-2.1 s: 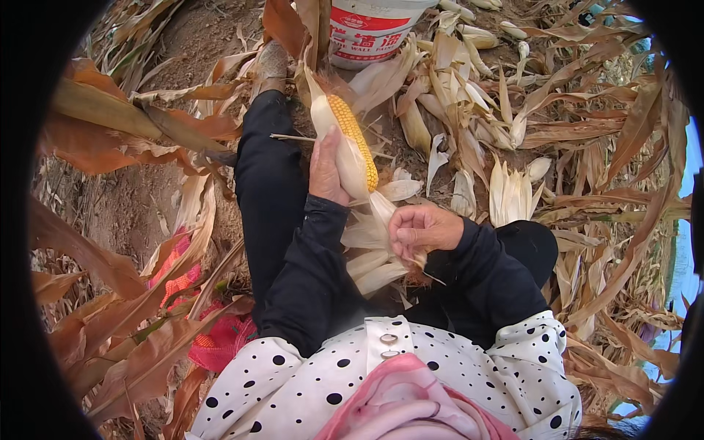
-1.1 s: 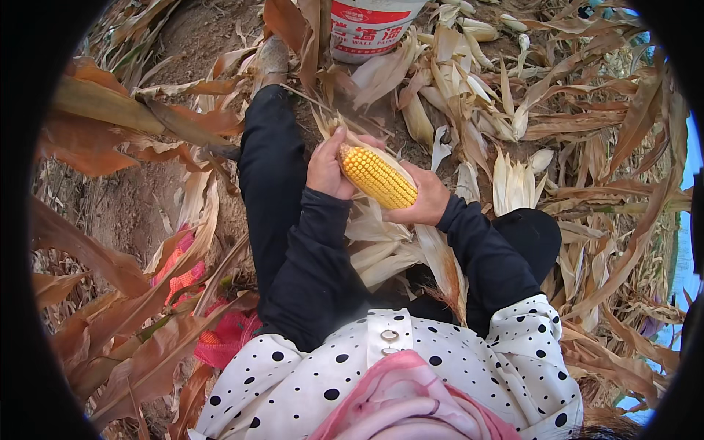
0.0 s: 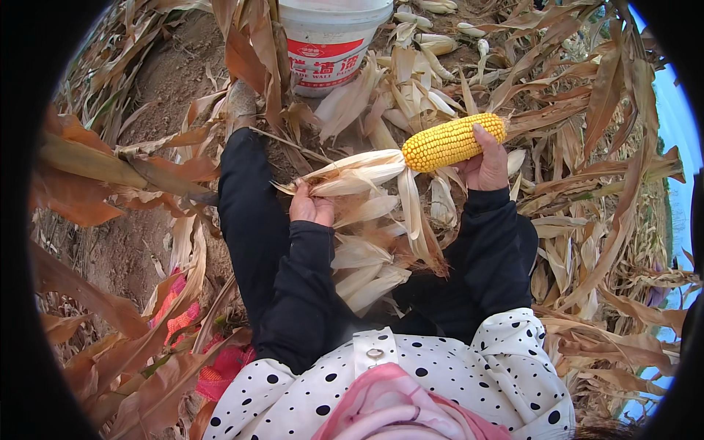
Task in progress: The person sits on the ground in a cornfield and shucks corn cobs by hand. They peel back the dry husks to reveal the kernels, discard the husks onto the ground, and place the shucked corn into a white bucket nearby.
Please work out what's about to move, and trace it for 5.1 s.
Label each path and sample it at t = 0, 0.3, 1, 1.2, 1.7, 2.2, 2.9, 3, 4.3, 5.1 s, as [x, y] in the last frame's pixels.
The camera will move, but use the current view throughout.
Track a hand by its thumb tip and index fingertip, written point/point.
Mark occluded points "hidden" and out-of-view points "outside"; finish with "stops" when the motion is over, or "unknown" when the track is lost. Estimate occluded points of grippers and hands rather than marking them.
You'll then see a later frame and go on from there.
yellow corn cob: [453, 142] [429, 147] [371, 227] [376, 233] [378, 238] [384, 225] [371, 229] [366, 224] [364, 217] [369, 222]
left hand: [293, 180]/[306, 172] [317, 173]/[341, 180] [383, 202]/[381, 180] [385, 206]/[390, 189] [372, 214]/[398, 203] [393, 200]/[390, 187] [342, 189]/[385, 187] [340, 188]/[378, 185] [388, 204]/[372, 181] [380, 209]/[372, 174]
right hand: [475, 126]/[465, 121] [415, 165]/[440, 130] [383, 171]/[374, 155] [405, 146]/[384, 164] [416, 131]/[416, 144] [420, 124]/[416, 136] [418, 130]/[414, 138] [437, 124]/[428, 130] [378, 161]/[376, 149] [426, 129]/[392, 127]

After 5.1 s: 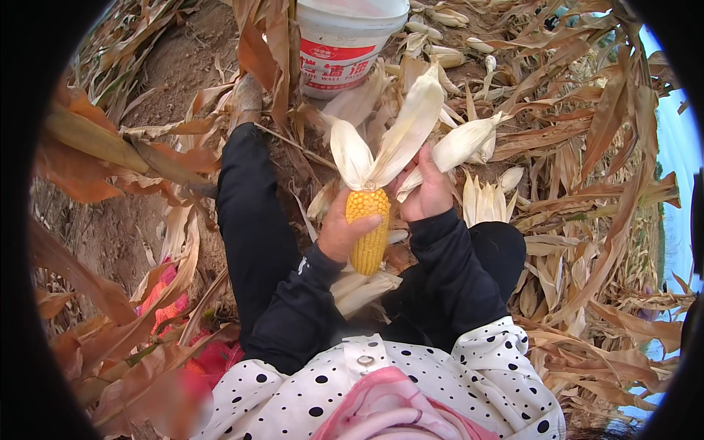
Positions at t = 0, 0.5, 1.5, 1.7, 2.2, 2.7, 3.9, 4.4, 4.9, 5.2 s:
yellow corn cob: [367, 229] [346, 214] [369, 222] [361, 224] [373, 241] [372, 241] [371, 240] [362, 230] [367, 237] [370, 248]
bunch of cream husk leaves: [409, 123] [371, 93] [428, 123] [446, 136] [444, 120] [444, 110] [464, 109] [387, 136] [442, 124] [424, 111]
left hand: [379, 217]/[374, 181] [355, 202]/[347, 170] [387, 226]/[379, 181] [384, 219]/[374, 180] [375, 225]/[379, 181] [370, 216]/[377, 182] [396, 239]/[398, 208] [384, 220]/[373, 190] [389, 230]/[382, 203] [384, 241]/[389, 205]
right hand: [431, 141]/[397, 136] [387, 203]/[391, 190] [382, 171]/[384, 156] [404, 160]/[386, 159] [426, 147]/[422, 161] [422, 143]/[410, 152] [436, 135]/[431, 128] [371, 185]/[360, 169] [410, 156]/[403, 160] [402, 153]/[386, 157]

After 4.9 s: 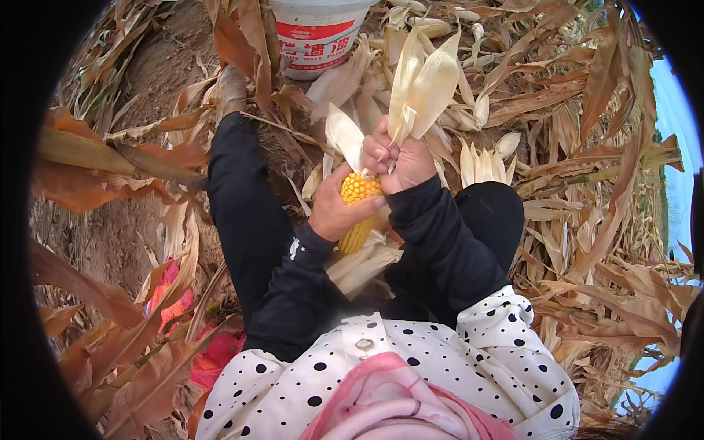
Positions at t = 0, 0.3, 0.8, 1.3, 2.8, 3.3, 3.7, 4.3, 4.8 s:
yellow corn cob: [357, 209] [360, 219] [359, 221] [326, 202] [342, 206] [344, 205] [356, 196] [355, 185] [315, 187]
bunch of cream husk leaves: [422, 86] [396, 72] [417, 77] [562, 102] [502, 181] [501, 157] [557, 126] [432, 31] [525, 46]
single cream husk leaf: hidden hidden hidden hidden hidden hidden [357, 131] [354, 118] [343, 102]
left hand: [380, 200]/[371, 174] [375, 212]/[377, 174] [371, 211]/[366, 176] [302, 164]/[318, 147] [333, 174]/[339, 160] [335, 174]/[343, 159] [340, 171]/[357, 146] [339, 161]/[368, 135] [263, 147]/[319, 123]
right hand: [392, 122]/[386, 126] [382, 118]/[367, 124] [399, 102]/[391, 119] [557, 121]/[547, 113] [491, 192]/[489, 197] [503, 184]/[509, 174] [540, 138]/[528, 136] [406, 45]/[391, 55] [446, 71]/[455, 52]

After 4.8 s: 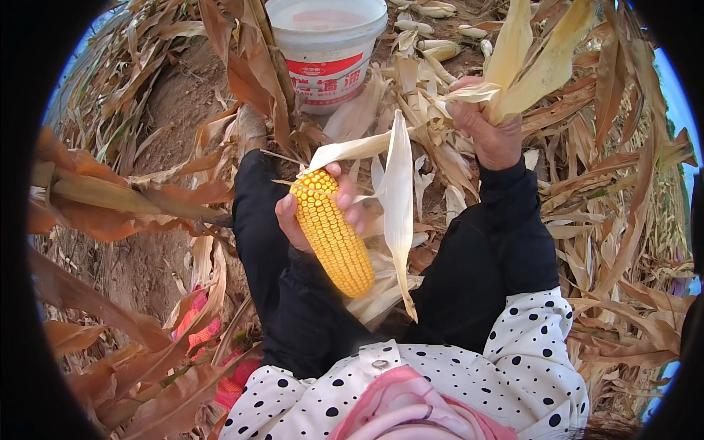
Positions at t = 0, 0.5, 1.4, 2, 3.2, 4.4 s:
yellow corn cob: [331, 232] [336, 243] [325, 223] [325, 221] [338, 223] [380, 238]
bunch of cream husk leaves: [528, 66] [353, 166] [515, 190] [514, 199] [518, 194] [509, 187]
single cream husk leaf: [352, 148] [318, 129] [354, 150] [358, 154] [352, 150] [389, 96]
left hand: [280, 195]/[331, 170] [281, 194]/[332, 167] [281, 183]/[319, 159] [297, 182]/[324, 160] [300, 184]/[332, 159] [400, 220]/[393, 192]
right hand: [451, 106]/[458, 85] [397, 166]/[384, 148] [515, 214]/[524, 211] [496, 262]/[500, 266] [529, 216]/[536, 214] [402, 135]/[389, 138]

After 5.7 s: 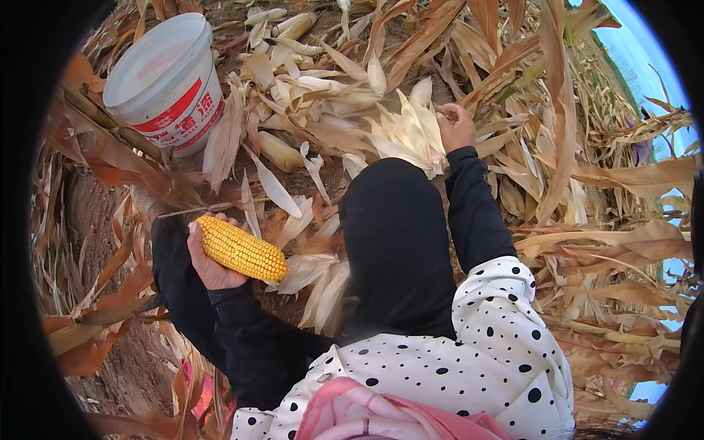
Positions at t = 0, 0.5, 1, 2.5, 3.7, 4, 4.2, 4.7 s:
yellow corn cob: [241, 249] [231, 243] [211, 153] hidden hidden hidden hidden hidden
corn cob in pale husk: [279, 151] [279, 151] [279, 151] [275, 159] [245, 230] [238, 242] [264, 258] [288, 271]
bunch of tan outer husks: hidden hidden hidden hidden [145, 275] [134, 304] [146, 277] [172, 239]
left hand: [195, 227]/[210, 216] [189, 228]/[202, 215] [157, 247]/[164, 235] [182, 237]/[187, 227] [174, 231]/[190, 225] [158, 239]/[175, 232] [187, 222]/[215, 210] [216, 215]/[257, 216]
right hand: [433, 117]/[441, 108] [247, 280]/[240, 248] [210, 170]/[219, 166] [256, 138]/[257, 141] [270, 230]/[274, 226] [262, 193]/[263, 205] [256, 151]/[259, 167] [281, 85]/[262, 103]

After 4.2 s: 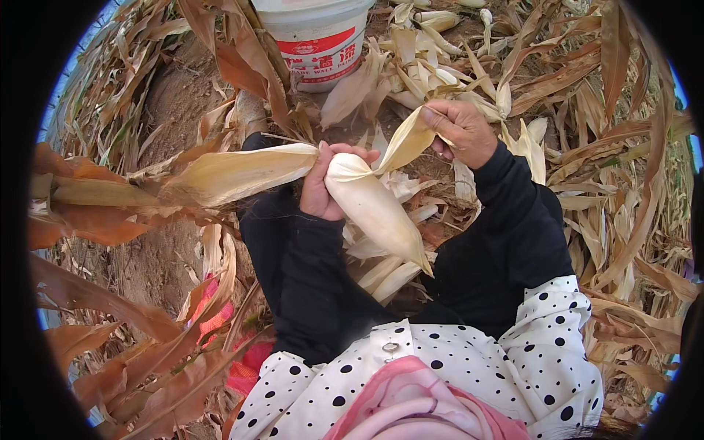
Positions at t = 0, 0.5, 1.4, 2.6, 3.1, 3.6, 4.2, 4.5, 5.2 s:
corn cob in pale husk: [375, 209] [393, 233] [378, 222] [376, 221] [400, 200] [376, 207] [312, 173] [321, 171] [347, 181]
bunch of tan outer husks: [242, 174] [289, 151] [294, 170] [447, 76] [477, 90] [460, 75] [552, 106] [631, 159] hidden
left hand: [316, 142]/[352, 144] [346, 150]/[389, 169] [380, 161]/[392, 162] [391, 191]/[392, 161] [404, 178]/[393, 153] [350, 153]/[372, 142] [266, 149]/[287, 139] [264, 146]/[293, 134] [295, 151]/[326, 131]
right hand: [425, 111]/[419, 126] [464, 69]/[435, 75] [380, 127]/[369, 118] [406, 92]/[403, 91] [438, 87]/[438, 84] [417, 97]/[412, 99] [525, 132]/[512, 134] [613, 178]/[615, 175] [571, 167]/[568, 152]

